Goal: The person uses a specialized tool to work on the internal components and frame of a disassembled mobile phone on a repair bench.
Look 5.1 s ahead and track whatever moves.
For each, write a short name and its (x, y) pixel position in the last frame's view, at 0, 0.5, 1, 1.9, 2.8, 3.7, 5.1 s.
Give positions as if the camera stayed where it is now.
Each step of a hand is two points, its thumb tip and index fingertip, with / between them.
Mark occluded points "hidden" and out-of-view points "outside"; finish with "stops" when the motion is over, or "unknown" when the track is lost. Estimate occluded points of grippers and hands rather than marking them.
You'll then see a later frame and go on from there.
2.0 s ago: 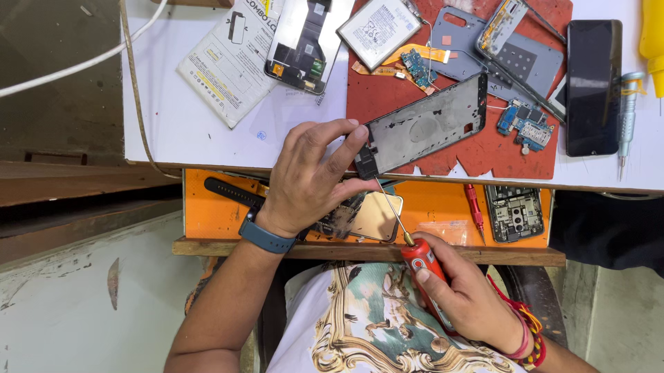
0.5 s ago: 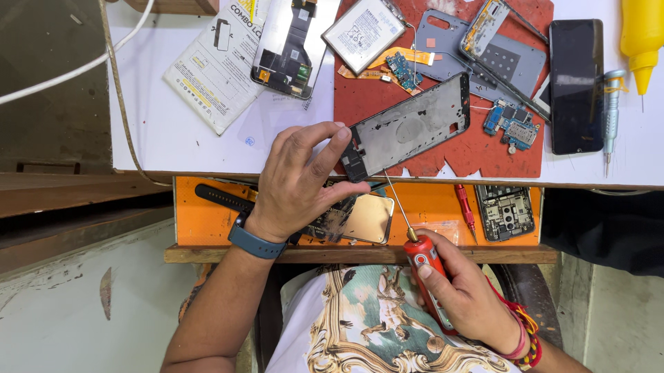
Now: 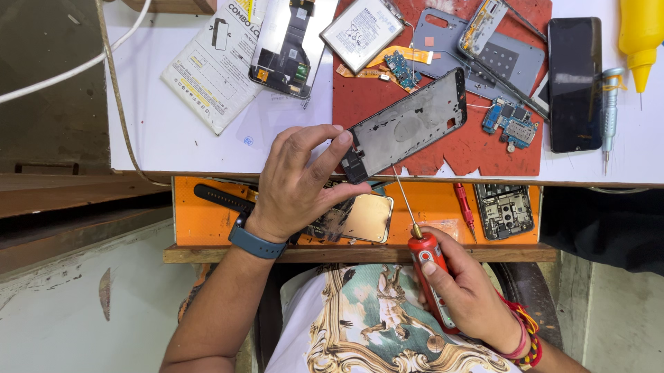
red electric glue remover tool with metal rod: (433, 275) (434, 273) (436, 272) (440, 268) (444, 267) (445, 267) (453, 262)
right hand: (427, 266)/(418, 234) (430, 266)/(422, 233) (431, 264)/(424, 232) (436, 259)/(426, 230) (440, 256)/(429, 229) (440, 255)/(431, 226) (448, 250)/(440, 222)

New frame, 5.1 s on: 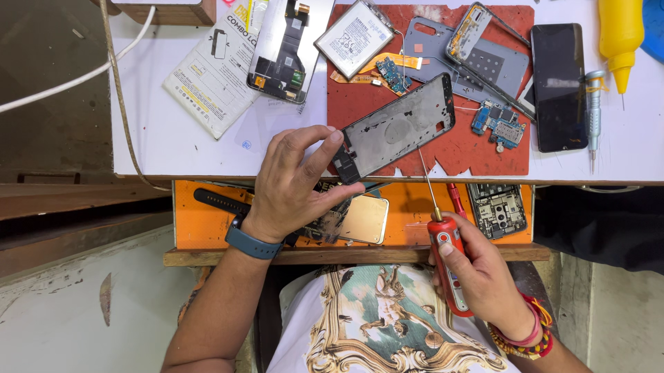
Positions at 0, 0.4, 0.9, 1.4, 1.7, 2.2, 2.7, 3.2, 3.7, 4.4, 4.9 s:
red electric glue remover tool with metal rod: (449, 259) (444, 264) (445, 261) (445, 260) (446, 259) (447, 255) (444, 260) (438, 267) (419, 279) (455, 269) (451, 270)
left hand: (360, 191)/(339, 134) (367, 195)/(348, 144) (379, 203)/(362, 160) (378, 203)/(362, 160) (378, 204)/(363, 160) (381, 204)/(364, 159) (379, 202)/(362, 158) (384, 221)/(364, 138) (371, 208)/(383, 210) (381, 205)/(336, 136) (370, 196)/(334, 136)
right hand: (445, 248)/(436, 221) (440, 251)/(428, 229) (443, 248)/(431, 221) (443, 244)/(433, 219) (444, 244)/(434, 217) (446, 238)/(435, 214) (443, 245)/(434, 217) (438, 262)/(426, 226) (412, 294)/(409, 244) (461, 252)/(434, 228) (451, 254)/(432, 227)

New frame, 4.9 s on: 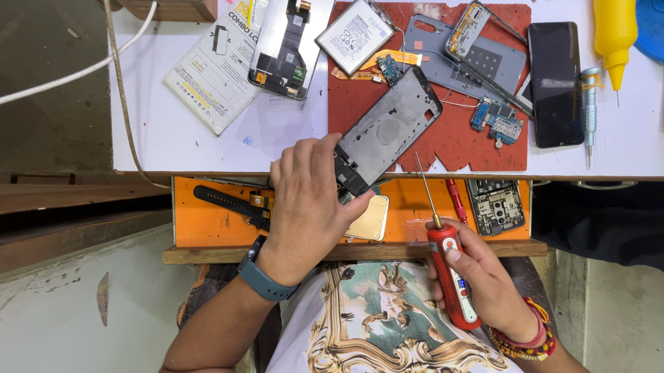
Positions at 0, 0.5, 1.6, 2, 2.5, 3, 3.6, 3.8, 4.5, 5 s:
grey phone mid-frame with black rim: (386, 131) (393, 135) (417, 147) (429, 158) (414, 164) (416, 167) (398, 165) (362, 159) (342, 158) (339, 149)
red electric glue remover tool with metal rod: (450, 269) (449, 266) (455, 279) (463, 271) (460, 257) (459, 249) (460, 239) (463, 240) (463, 230) (457, 223)
left hand: (370, 195)/(334, 134) (367, 197)/(344, 143) (408, 230)/(398, 167) (419, 243)/(440, 204) (403, 223)/(387, 153) (402, 225)/(396, 159) (386, 213)/(374, 142) (340, 188)/(348, 124) (302, 163)/(325, 126) (346, 213)/(303, 94)
right hand: (451, 253)/(431, 226) (448, 250)/(431, 228) (455, 263)/(436, 236) (465, 255)/(443, 226) (459, 240)/(446, 212) (459, 229)/(441, 211) (456, 221)/(442, 203) (448, 236)/(445, 201) (445, 237)/(454, 192) (442, 232)/(450, 187)

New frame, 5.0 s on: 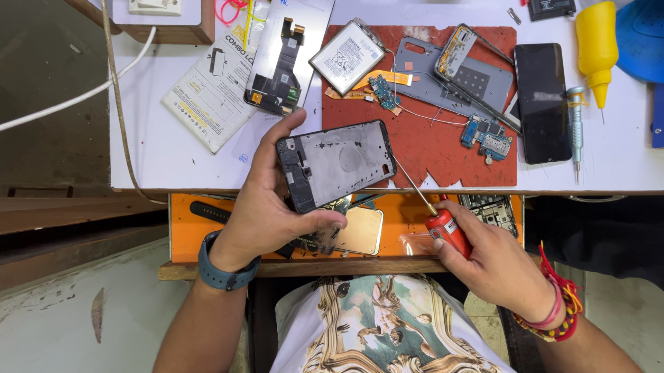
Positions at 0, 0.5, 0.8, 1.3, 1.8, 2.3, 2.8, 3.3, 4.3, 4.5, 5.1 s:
grey phone mid-frame with black rim: (336, 165) (334, 163) (334, 164) (334, 162) (335, 162) (326, 171) (326, 168) (328, 167) (319, 144) (323, 147) (331, 134)
red electric glue remover tool with metal rod: (451, 236) (450, 234) (452, 239) (444, 234) (444, 231) (449, 237) (450, 230) (454, 243) (447, 248) (449, 252) (441, 258)
left hand: (343, 225)/(302, 113) (336, 204)/(306, 126) (333, 204)/(303, 127) (329, 200)/(301, 127) (329, 202)/(302, 127) (314, 205)/(300, 137) (313, 200)/(301, 131) (315, 204)/(302, 130) (305, 148)/(266, 107) (307, 148)/(270, 105) (339, 163)/(295, 95)
right hand: (437, 244)/(443, 201) (436, 243)/(446, 202) (438, 247)/(445, 208) (431, 241)/(440, 202) (432, 236)/(440, 199) (430, 249)/(441, 203) (432, 241)/(444, 192) (435, 253)/(448, 204) (431, 258)/(436, 211) (436, 264)/(438, 221) (427, 275)/(426, 227)

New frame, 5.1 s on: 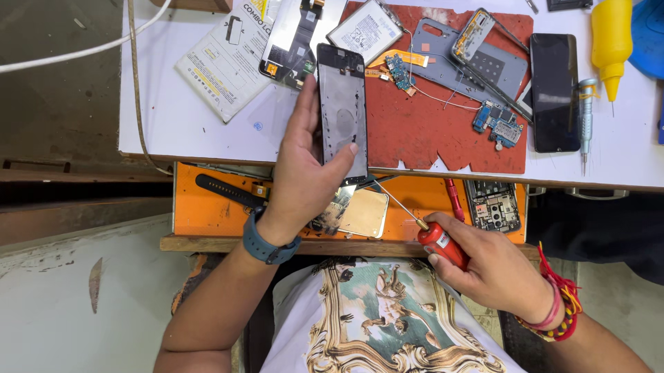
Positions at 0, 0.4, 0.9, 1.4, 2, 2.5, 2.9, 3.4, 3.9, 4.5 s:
grey phone mid-frame with black rim: (343, 114) (348, 113) (350, 113) (345, 116) (342, 117) (355, 121) (355, 120) (353, 120) (337, 127) (330, 135)
red electric glue remover tool with metal rod: (444, 247) (438, 245) (439, 245) (433, 257) (431, 251) (438, 252) (438, 247) (437, 244) (427, 246) (414, 245)
left hand: (350, 145)/(310, 71) (342, 146)/(316, 77) (341, 149)/(317, 79) (343, 160)/(314, 95) (342, 163)/(313, 102) (346, 164)/(328, 94) (346, 164)/(328, 94) (346, 162)/(327, 93) (343, 163)/(307, 104) (342, 172)/(298, 117)
right hand: (430, 263)/(430, 216) (428, 260)/(426, 215) (427, 258)/(424, 212) (420, 268)/(420, 224) (416, 263)/(422, 222) (427, 267)/(424, 221) (425, 259)/(424, 216) (424, 255)/(428, 213) (415, 257)/(419, 216) (402, 250)/(407, 216)

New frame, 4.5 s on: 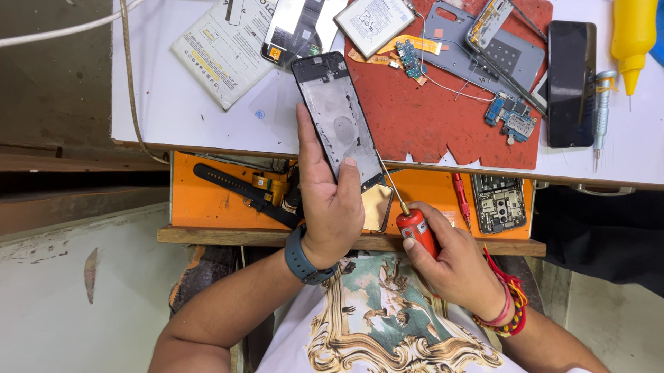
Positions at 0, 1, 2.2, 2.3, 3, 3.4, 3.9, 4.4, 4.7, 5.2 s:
grey phone mid-frame with black rim: (337, 122) (357, 126) (376, 129) (376, 129) (376, 129) (375, 129) (379, 192) (407, 195) (381, 175) (342, 146)
red electric glue remover tool with metal rod: (419, 237) (426, 237) (428, 246) (425, 255) (448, 253) (450, 245) (463, 243) (469, 234) (438, 225) (436, 256)
left hand: (348, 162)/(304, 103) (358, 165)/(325, 100) (373, 167)/(381, 122) (380, 188)/(385, 167) (359, 144)/(346, 158) (374, 172)/(341, 184) (340, 208)/(312, 223) (346, 184)/(381, 158) (421, 225)/(393, 100) (371, 179)/(363, 94)
right hand: (407, 242)/(412, 208) (415, 238)/(419, 204) (420, 256)/(422, 213) (417, 268)/(415, 221) (445, 260)/(437, 216) (447, 249)/(440, 207) (470, 244)/(449, 199) (505, 219)/(450, 187) (472, 209)/(422, 175) (432, 250)/(419, 217)

